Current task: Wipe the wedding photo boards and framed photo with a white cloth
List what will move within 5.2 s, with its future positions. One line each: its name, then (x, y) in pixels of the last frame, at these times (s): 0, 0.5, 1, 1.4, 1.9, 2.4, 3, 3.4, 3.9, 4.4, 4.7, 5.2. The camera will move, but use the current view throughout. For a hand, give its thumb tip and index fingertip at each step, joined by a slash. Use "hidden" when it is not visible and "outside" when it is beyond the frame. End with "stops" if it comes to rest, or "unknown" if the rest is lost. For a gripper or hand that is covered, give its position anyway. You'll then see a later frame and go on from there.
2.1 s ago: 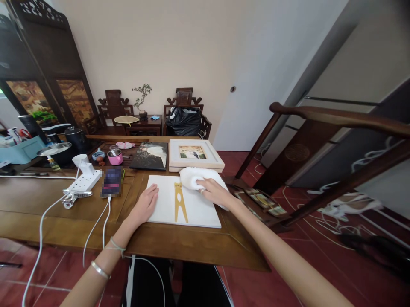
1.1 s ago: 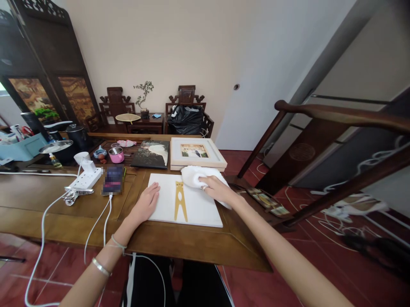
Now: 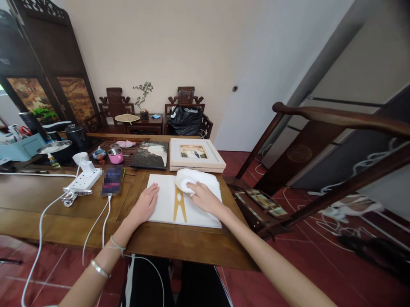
white cloth: (198, 183) (201, 216) (189, 190) (190, 216) (182, 189) (183, 203) (175, 210) (182, 185) (167, 177) (212, 189) (216, 208) (204, 179)
left hand: (158, 194)/(162, 189) (158, 195)/(161, 189) (157, 195)/(161, 188) (157, 195)/(161, 188) (157, 195)/(162, 189) (158, 195)/(162, 189) (155, 190)/(157, 181) (158, 192)/(161, 188) stops
right hand: (194, 195)/(185, 194) (212, 243)/(196, 243) (185, 208)/(173, 204) (192, 243)/(176, 240) (175, 210)/(165, 204) (183, 224)/(171, 220) (178, 233)/(165, 235) (186, 199)/(178, 202) (165, 177)/(160, 181) (213, 194)/(206, 196) (224, 220)/(212, 219) (207, 184)/(202, 187)

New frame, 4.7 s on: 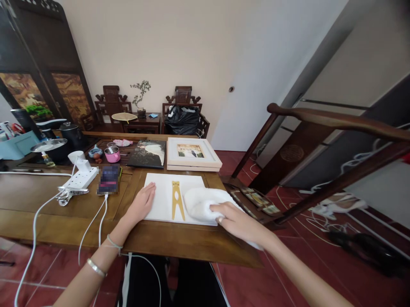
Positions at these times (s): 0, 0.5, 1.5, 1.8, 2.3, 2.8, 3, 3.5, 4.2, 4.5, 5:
white cloth: (212, 206) (201, 177) (203, 179) (207, 199) (203, 191) (196, 209) (195, 212) (184, 182) (179, 182) (177, 191) (177, 189)
right hand: (220, 218)/(208, 217) (204, 183)/(199, 186) (202, 185)/(198, 188) (215, 216)/(204, 215) (204, 202)/(194, 201) (197, 226)/(183, 225) (204, 238)/(187, 239) (179, 197)/(169, 193) (174, 195)/(165, 192) (169, 211)/(160, 205) (176, 206)/(167, 202)

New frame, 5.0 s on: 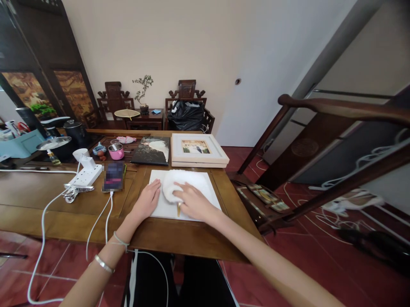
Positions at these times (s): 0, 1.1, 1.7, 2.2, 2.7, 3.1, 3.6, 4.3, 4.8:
white cloth: (183, 186) (167, 172) (207, 175) (217, 207) (205, 174) (218, 211) (208, 182) (221, 216) (197, 180)
right hand: (183, 203)/(173, 199) (164, 173)/(160, 176) (205, 175)/(198, 176) (227, 225)/(209, 216) (207, 179)/(203, 183) (232, 231)/(215, 228) (211, 189)/(206, 192) (235, 235)/(218, 232) (194, 193)/(184, 192)

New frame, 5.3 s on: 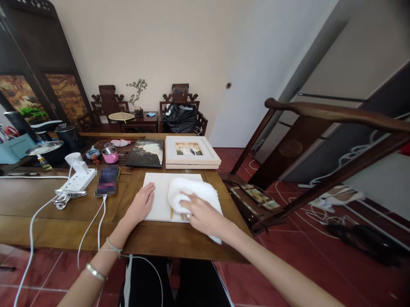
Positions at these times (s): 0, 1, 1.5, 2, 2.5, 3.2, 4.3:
white cloth: (193, 198) (183, 189) (180, 203) (179, 182) (174, 210) (160, 175) (202, 185)
left hand: (155, 193)/(158, 187) (154, 193)/(158, 188) (153, 195)/(158, 187) (154, 192)/(157, 187) (150, 188)/(153, 180) (155, 192)/(158, 187) (154, 192)/(159, 187)
right hand: (192, 213)/(180, 211) (178, 205)/(169, 202) (174, 227)/(163, 221) (174, 197)/(166, 194) (183, 228)/(173, 235) (152, 174)/(153, 179) (204, 190)/(198, 194)

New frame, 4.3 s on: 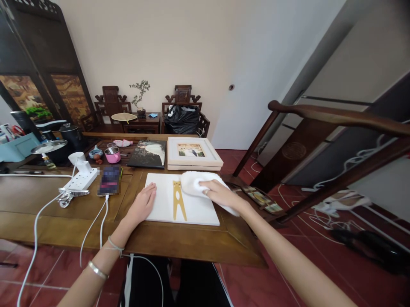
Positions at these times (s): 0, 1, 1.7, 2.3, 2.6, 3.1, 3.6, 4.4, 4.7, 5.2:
white cloth: (204, 186) (210, 202) (209, 208) (189, 180) (187, 199) (180, 181) (178, 197) (170, 197) (177, 197) (170, 176)
left hand: (156, 192)/(160, 188) (157, 192)/(159, 188) (157, 192)/(160, 188) (157, 192)/(160, 188) (157, 193)/(159, 187) (157, 193)/(160, 188) (156, 193)/(160, 188) (148, 186)/(152, 176) (157, 192)/(160, 187) (157, 192)/(158, 187)
right hand: (206, 192)/(200, 195) (214, 210)/(204, 210) (219, 220)/(207, 220) (186, 188)/(179, 190) (186, 220)/(173, 216) (179, 192)/(172, 193) (177, 214)/(167, 213) (166, 215)/(157, 215) (183, 211)/(175, 214) (166, 175)/(160, 177)

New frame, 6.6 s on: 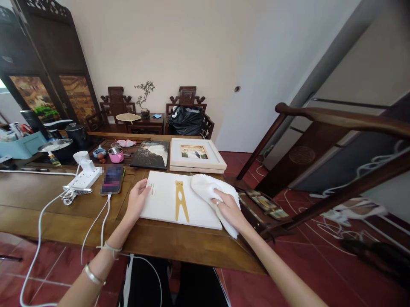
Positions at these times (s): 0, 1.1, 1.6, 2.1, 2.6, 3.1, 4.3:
white cloth: (215, 193) (260, 208) (234, 221) (213, 207) (217, 219) stops
white wedding photo board with yellow stand: (181, 199) (201, 184) (174, 204) (151, 197) (135, 191) (134, 172) (152, 154)
dark wedding photo board: (151, 155) (151, 155) (151, 155) (151, 155) (151, 155) (147, 145) (153, 139)
left hand: (150, 186)/(149, 179) (153, 214)/(140, 197) (156, 242)/(157, 225) unknown
right hand: (213, 197)/(206, 193) (217, 195)/(226, 193) (215, 186)/(211, 188) (201, 218)/(202, 219) (156, 170)/(157, 162) (154, 153)/(156, 152) (161, 148)/(160, 148)

